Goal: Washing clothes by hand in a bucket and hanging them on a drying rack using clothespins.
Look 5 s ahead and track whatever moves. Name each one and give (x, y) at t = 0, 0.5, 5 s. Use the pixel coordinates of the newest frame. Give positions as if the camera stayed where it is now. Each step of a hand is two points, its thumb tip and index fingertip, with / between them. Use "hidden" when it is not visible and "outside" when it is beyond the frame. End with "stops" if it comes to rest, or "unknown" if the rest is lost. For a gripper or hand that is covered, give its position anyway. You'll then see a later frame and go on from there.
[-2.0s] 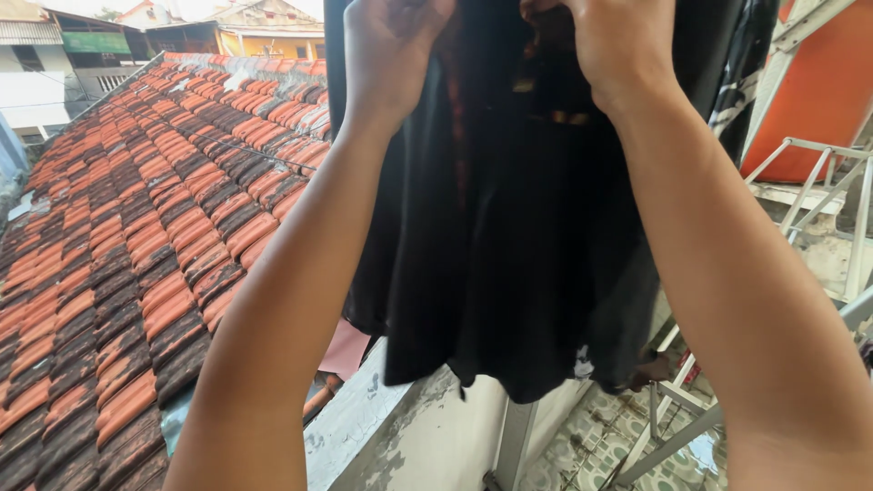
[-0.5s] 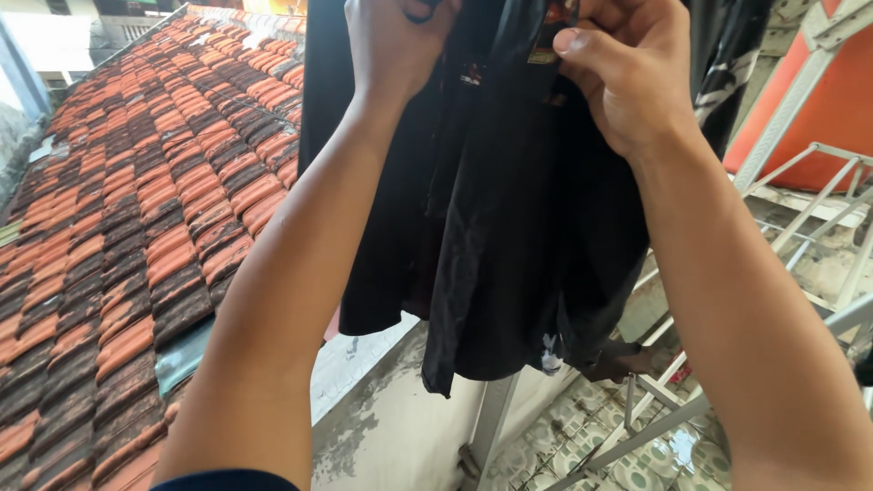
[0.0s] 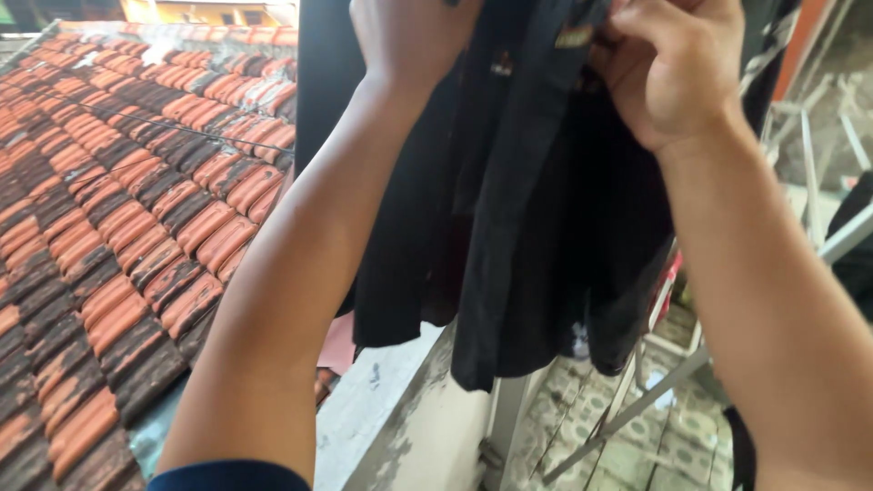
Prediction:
black shirt with red patterned trim: (525, 177) (533, 164) (528, 155)
right hand: (622, 5)/outside outside outside/(516, 5)

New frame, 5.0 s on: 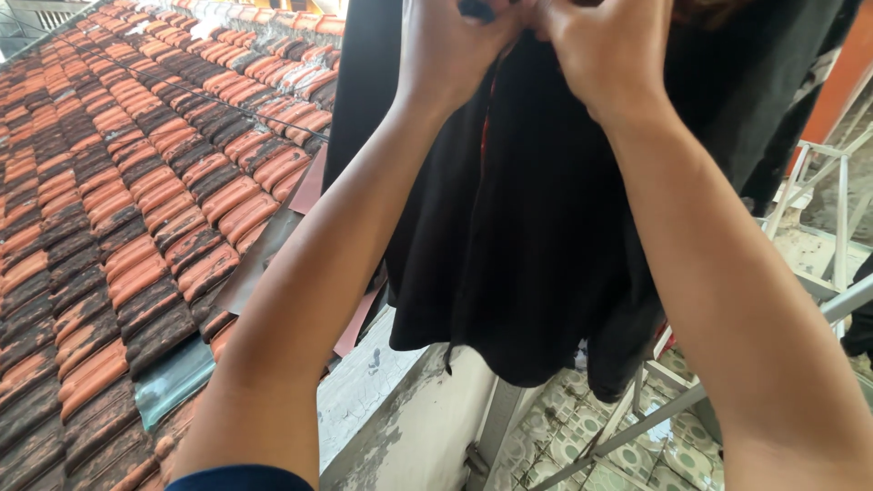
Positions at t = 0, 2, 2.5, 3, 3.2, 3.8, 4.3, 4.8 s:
black shirt with red patterned trim: (546, 157) (538, 158) (546, 162) (556, 164) (550, 161) (542, 168) (520, 176) (526, 133)
left hand: (523, 5)/(498, 6) outside/(507, 4) (515, 1)/(513, 21) (507, 8)/(505, 41) (507, 9)/(499, 37) (500, 103)/(494, 74) (482, 130)/(467, 128) (466, 152)/(450, 130)

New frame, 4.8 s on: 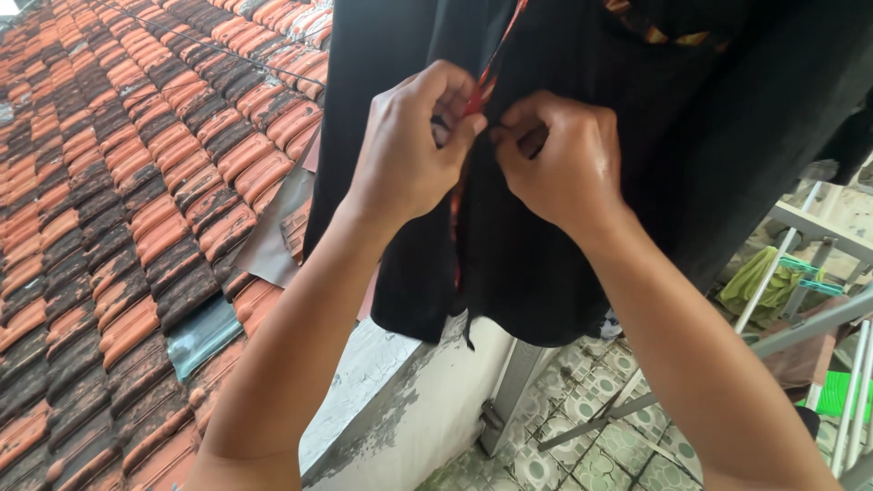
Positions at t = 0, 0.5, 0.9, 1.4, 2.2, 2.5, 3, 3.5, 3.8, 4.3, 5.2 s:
black shirt with red patterned trim: (552, 89) (566, 85) (584, 102) (592, 114) (604, 110) (616, 120) (602, 118) (577, 99) (557, 96) (548, 112) (555, 109)
left hand: (485, 113)/(468, 88) (465, 109)/(451, 103) (472, 127)/(456, 119) (467, 149)/(448, 149) (482, 161)/(462, 160) (485, 160)/(465, 159) (477, 162)/(463, 159) (478, 158)/(466, 153) (478, 162)/(463, 156) (480, 158)/(471, 156) (484, 164)/(474, 159)
right hand: (496, 132)/(507, 121) (490, 123)/(504, 112) (497, 125)/(510, 122) (506, 134)/(518, 116) (519, 129)/(529, 108) (532, 127)/(534, 106) (498, 128)/(508, 122) (514, 151)/(503, 137) (512, 156)/(509, 133) (491, 156)/(494, 158) (512, 156)/(517, 154)

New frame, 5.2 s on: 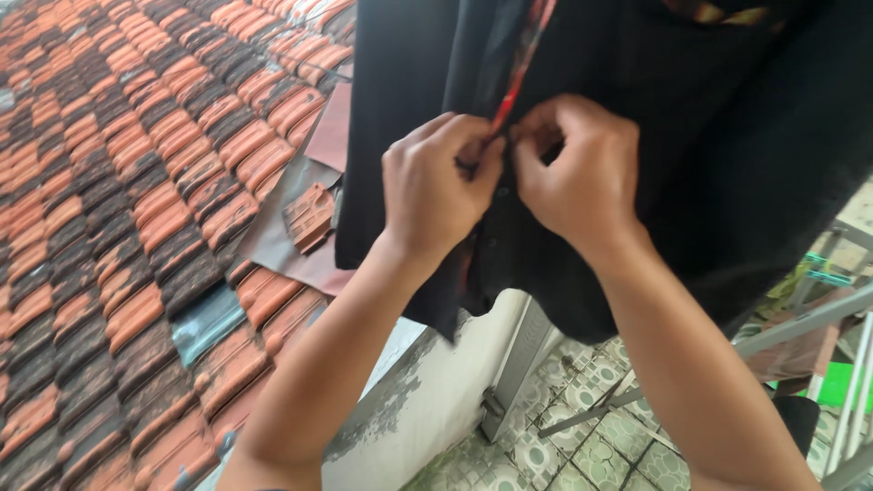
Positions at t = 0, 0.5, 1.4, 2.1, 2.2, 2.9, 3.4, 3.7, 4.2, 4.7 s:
black shirt with red patterned trim: (573, 82) (564, 83) (568, 81) (565, 77) (567, 76) (564, 70) (559, 67) (566, 72) (550, 99) (549, 99)
left hand: (496, 140)/(485, 134) (495, 139)/(490, 125) (500, 130)/(500, 107) (500, 111)/(497, 108) (502, 111)/(499, 109) (500, 116)/(498, 101) (506, 111)/(503, 106) (507, 124)/(506, 116) (479, 191)/(473, 160) (462, 211)/(452, 201)
right hand: (523, 132)/(529, 129) (512, 129)/(517, 128) (500, 125)/(509, 126) (514, 126)/(511, 118) (517, 127)/(513, 119) (524, 112)/(520, 109) (523, 109)/(529, 111) (522, 111)/(537, 114) (492, 193)/(500, 165) (481, 220)/(505, 187)

